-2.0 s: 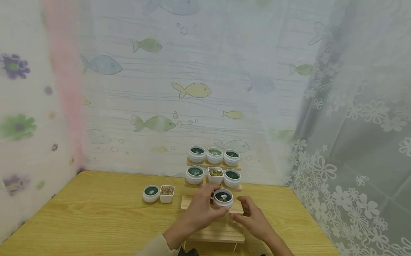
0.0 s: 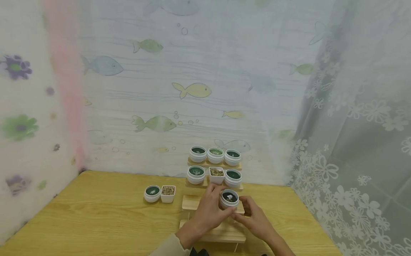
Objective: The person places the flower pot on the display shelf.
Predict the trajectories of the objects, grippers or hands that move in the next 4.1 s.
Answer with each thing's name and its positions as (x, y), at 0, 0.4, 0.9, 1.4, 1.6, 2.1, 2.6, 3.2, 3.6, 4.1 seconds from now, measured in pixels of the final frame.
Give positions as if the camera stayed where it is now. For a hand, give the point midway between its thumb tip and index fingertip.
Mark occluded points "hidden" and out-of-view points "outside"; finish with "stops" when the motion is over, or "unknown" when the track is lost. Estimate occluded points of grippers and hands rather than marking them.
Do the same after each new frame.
round white pot with green filling: (152, 193) (152, 193) (152, 193) (152, 193) (152, 193) (152, 193) (153, 193) (152, 191) (157, 185) (171, 183)
left hand: (229, 198) (222, 201) (197, 195) (175, 187) (171, 186) (161, 188) (157, 191) (152, 189) (158, 183) (173, 182)

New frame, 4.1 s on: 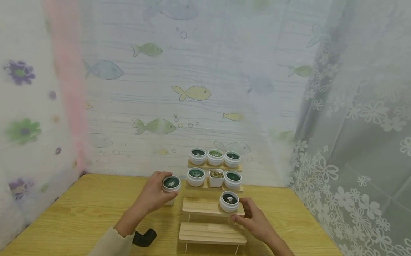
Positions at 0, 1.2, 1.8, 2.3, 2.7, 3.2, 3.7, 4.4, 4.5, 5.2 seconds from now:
round white pot with green filling: (171, 185) (208, 203) (213, 198) stops
left hand: (173, 184) (208, 203) (214, 198) (212, 198) (212, 199) (211, 200) (201, 198) (175, 191) (172, 191) (167, 193)

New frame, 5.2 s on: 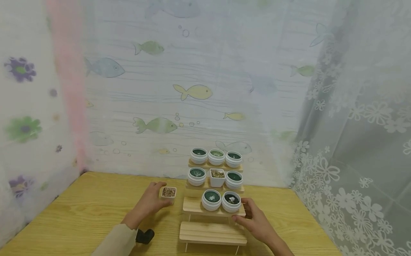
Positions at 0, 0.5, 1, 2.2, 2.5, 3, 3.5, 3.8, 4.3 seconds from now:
square white pot with pebbles: (169, 195) (169, 195) (169, 195) (174, 198) (176, 197) (181, 196) (192, 196) stops
left hand: (168, 192) (169, 193) (169, 194) (175, 197) (177, 196) (181, 195) (191, 195) stops

